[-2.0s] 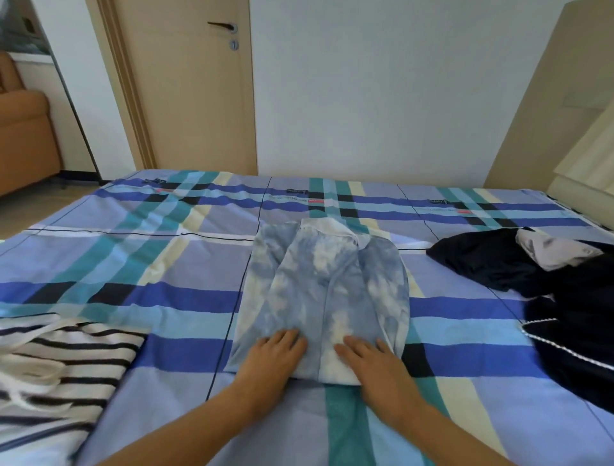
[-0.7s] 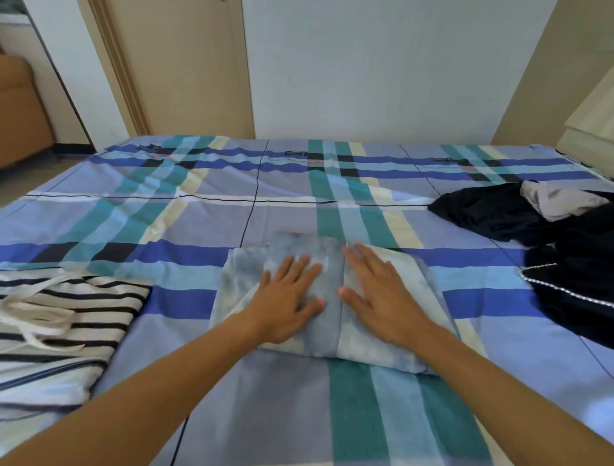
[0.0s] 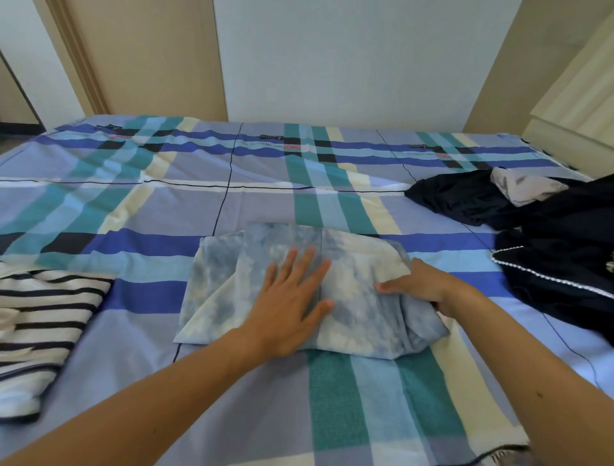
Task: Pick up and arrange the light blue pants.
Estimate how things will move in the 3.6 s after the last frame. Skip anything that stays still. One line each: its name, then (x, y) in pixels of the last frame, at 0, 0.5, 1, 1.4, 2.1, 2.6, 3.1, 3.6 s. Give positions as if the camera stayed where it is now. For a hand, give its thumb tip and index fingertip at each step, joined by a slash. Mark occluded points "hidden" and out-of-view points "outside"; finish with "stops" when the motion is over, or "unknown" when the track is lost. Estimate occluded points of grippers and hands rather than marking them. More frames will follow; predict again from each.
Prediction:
light blue tie-dye pants: (317, 291) (290, 284) (238, 287) (248, 289) (237, 297) (243, 285) (243, 244) (232, 232)
left hand: (330, 300)/(327, 259) (313, 284)/(324, 291) (200, 204)/(211, 239) (263, 252)/(236, 238) (239, 245)/(243, 232) (248, 261)/(213, 265) (225, 206)/(253, 229) (217, 200)/(248, 208)
right hand: (372, 288)/(388, 265) (319, 233)/(324, 176) (224, 241)/(210, 217) (277, 240)/(257, 204) (222, 278)/(236, 237) (255, 270)/(279, 265) (244, 251)/(251, 231) (254, 298)/(254, 259)

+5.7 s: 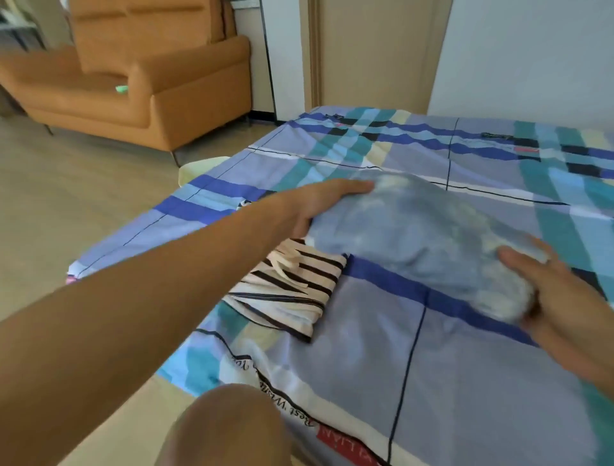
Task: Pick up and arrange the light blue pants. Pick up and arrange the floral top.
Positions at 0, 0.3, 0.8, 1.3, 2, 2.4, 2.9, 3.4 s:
light blue tie-dye pants: (422, 242) (253, 226) (242, 244) (252, 255) (270, 244) hidden hidden hidden
left hand: (375, 186)/(366, 212) (234, 196)/(223, 210) (262, 213)/(265, 207) (252, 232)/(258, 216) (505, 231)/(502, 216) outside outside outside
right hand: (498, 247)/(494, 226) (304, 234)/(321, 218) (260, 215)/(274, 191) (271, 250)/(285, 231) (542, 242)/(545, 205) outside outside unknown

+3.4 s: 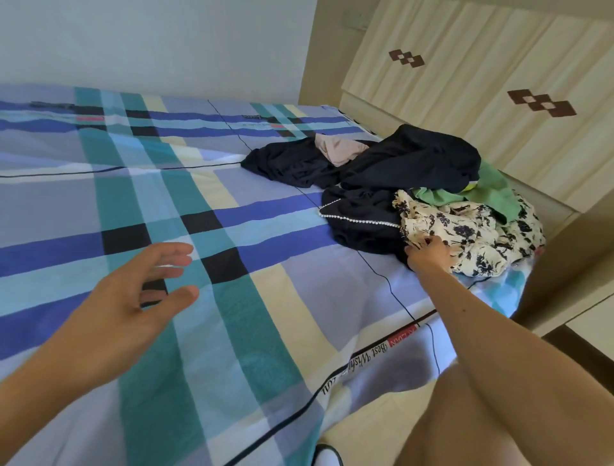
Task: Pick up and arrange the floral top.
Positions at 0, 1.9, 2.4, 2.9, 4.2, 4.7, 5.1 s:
cream and black floral top: (470, 235) (214, 234) (71, 267) (71, 270) outside hidden (35, 303)
right hand: (408, 251)/(422, 246) (321, 227)/(322, 226) (44, 268)/(17, 223) (267, 271)/(268, 233) (305, 192)/(314, 170) (191, 217)/(173, 211) unknown

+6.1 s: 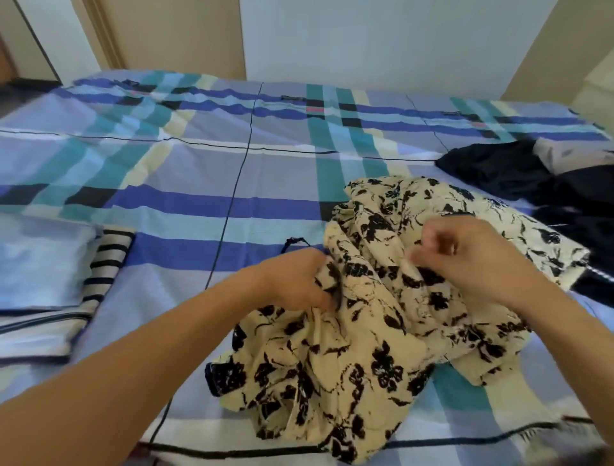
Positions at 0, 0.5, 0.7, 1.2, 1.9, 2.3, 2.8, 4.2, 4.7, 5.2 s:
cream and black floral top: (384, 307) (383, 280) (407, 293) (332, 213) (284, 185) (323, 180) (335, 272) (335, 261) (371, 151) hidden
left hand: (336, 304)/(325, 295) (268, 200)/(272, 187) (325, 340)/(291, 283) outside outside (117, 8)/outside (187, 225)/(180, 189) (376, 67)/(377, 60) outside unknown
right hand: (402, 255)/(425, 261) (373, 303)/(363, 283) (341, 350)/(337, 320) (372, 253)/(374, 251) (388, 71)/(369, 79) outside/(450, 18) (380, 218)/(414, 180) (387, 131)/(413, 122) (445, 58)/(447, 72) unknown

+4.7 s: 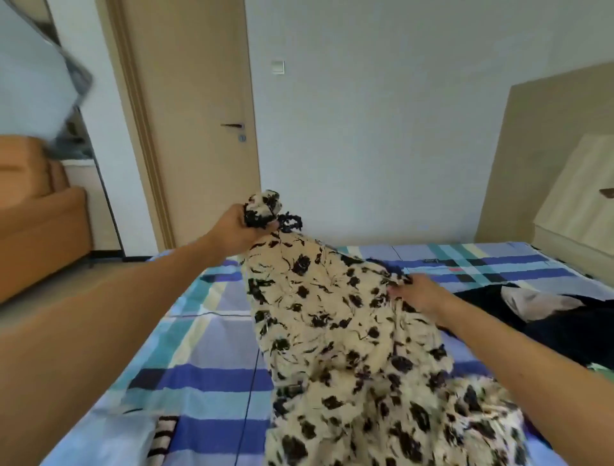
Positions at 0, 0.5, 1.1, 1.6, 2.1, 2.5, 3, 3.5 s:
cream and black floral top: (345, 360) (369, 18) (322, 217) (302, 290) (296, 281) (267, 295) (269, 328) (290, 43)
left hand: (277, 230)/(264, 237) outside (238, 61)/(215, 42) (263, 151)/(249, 166) (284, 161)/(297, 125) (235, 147)/(265, 128) (217, 293)/(224, 273) outside
right hand: (384, 290)/(391, 292) outside (453, 88)/(451, 93) (356, 158)/(359, 168) (290, 56)/(286, 114) (293, 252)/(284, 226) (281, 268)/(270, 247) outside

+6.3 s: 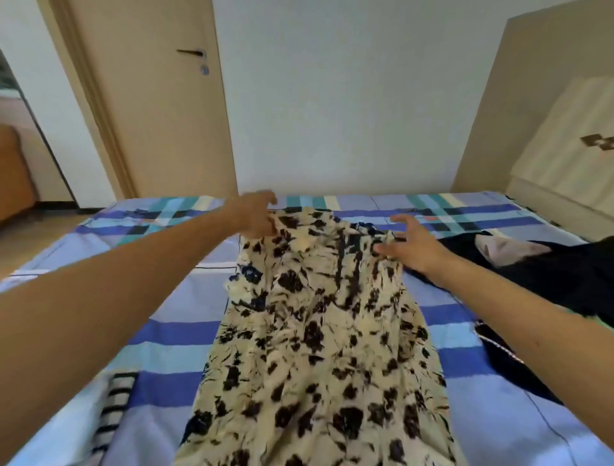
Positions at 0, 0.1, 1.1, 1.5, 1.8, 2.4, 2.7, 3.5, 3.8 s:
cream and black floral top: (317, 346) (321, 347) (318, 359) (324, 376) (319, 382) (309, 394) (307, 387) (295, 389) (286, 386)
left hand: (271, 231)/(274, 206) (279, 227)/(277, 191) (258, 405)/(281, 399) (260, 429)/(269, 433) unknown
right hand: (375, 250)/(385, 225) (379, 239)/(402, 208) (403, 452)/(355, 414) outside/(360, 436) unknown

